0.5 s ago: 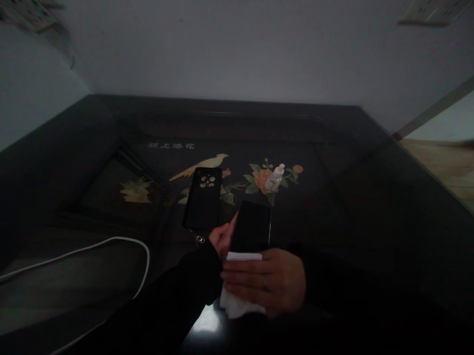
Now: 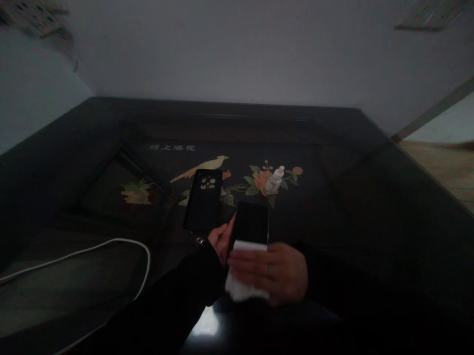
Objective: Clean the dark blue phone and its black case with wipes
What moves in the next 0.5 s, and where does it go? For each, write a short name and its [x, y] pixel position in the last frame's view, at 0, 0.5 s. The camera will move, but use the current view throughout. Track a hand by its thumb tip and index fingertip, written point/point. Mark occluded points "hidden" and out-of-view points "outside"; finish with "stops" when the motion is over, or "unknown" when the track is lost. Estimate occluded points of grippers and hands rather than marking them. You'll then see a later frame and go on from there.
white wipe: [248, 270] [261, 216]
right hand: [262, 286]/[237, 263] [261, 249]/[240, 232]

